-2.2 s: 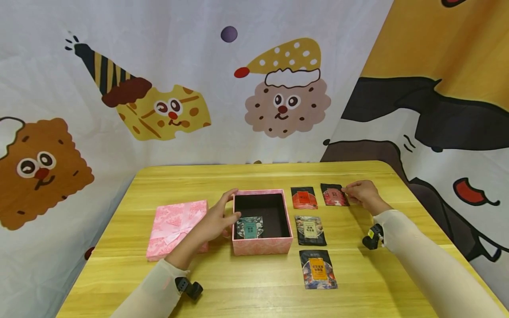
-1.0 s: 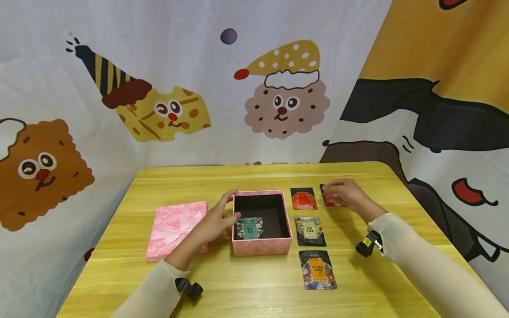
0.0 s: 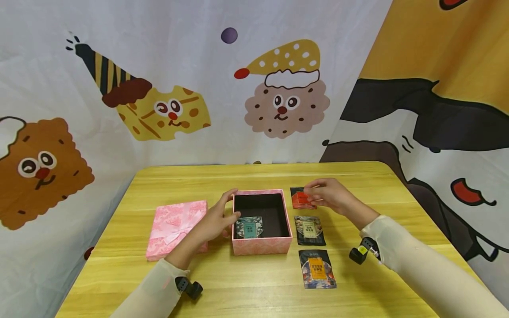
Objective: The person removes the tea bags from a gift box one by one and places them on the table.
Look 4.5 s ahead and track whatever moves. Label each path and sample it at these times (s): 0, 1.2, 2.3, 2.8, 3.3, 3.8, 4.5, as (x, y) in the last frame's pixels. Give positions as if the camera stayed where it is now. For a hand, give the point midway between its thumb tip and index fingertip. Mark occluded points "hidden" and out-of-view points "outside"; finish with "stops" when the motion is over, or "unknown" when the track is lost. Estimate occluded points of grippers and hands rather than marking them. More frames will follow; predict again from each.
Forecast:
right hand: (307, 190) (275, 199) (247, 208) (244, 212) (248, 209) (246, 212) (244, 229)

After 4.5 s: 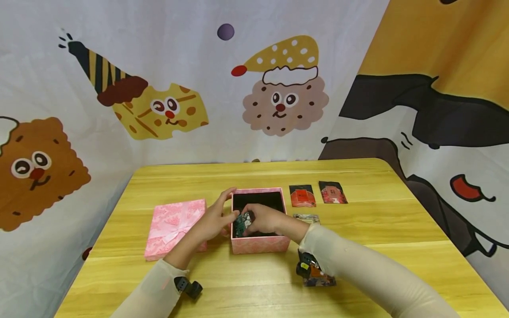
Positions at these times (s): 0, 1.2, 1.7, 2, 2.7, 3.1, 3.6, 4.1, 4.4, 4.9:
tea bag with teal label: (243, 224) (248, 217) (251, 208) (255, 206) (272, 199) (284, 198) (303, 198) (322, 201) (333, 205) (341, 218)
right hand: (243, 228) (247, 216) (250, 203) (255, 199) (274, 189) (287, 190) (307, 189) (326, 190) (338, 195) (348, 209)

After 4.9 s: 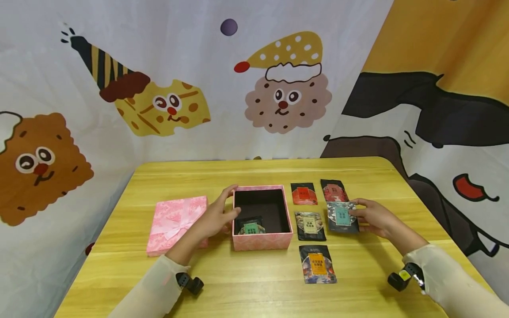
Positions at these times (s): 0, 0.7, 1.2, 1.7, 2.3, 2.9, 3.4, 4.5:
right hand: (349, 208) (353, 217) (355, 217) (354, 212) (341, 206) (319, 200) (298, 200) (250, 206)

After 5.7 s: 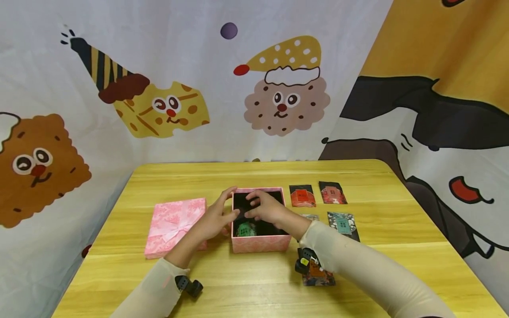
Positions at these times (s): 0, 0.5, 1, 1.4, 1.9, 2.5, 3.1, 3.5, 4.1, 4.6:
tea bag with green label: (246, 228) (242, 225) (248, 221) (249, 219) (251, 216) (261, 210) (282, 208) (300, 211) (321, 221) (334, 235)
right hand: (246, 209) (241, 223) (245, 214) (245, 212) (250, 207) (261, 201) (284, 196) (300, 200) (322, 208) (335, 220)

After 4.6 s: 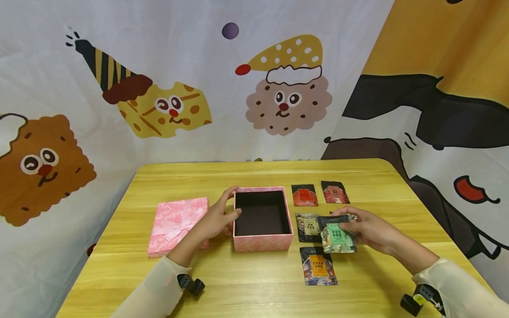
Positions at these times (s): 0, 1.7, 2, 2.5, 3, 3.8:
tea bag with green label: (336, 234) (359, 264) stops
right hand: (337, 220) (362, 254) (364, 256) (362, 256) (364, 252) (350, 238)

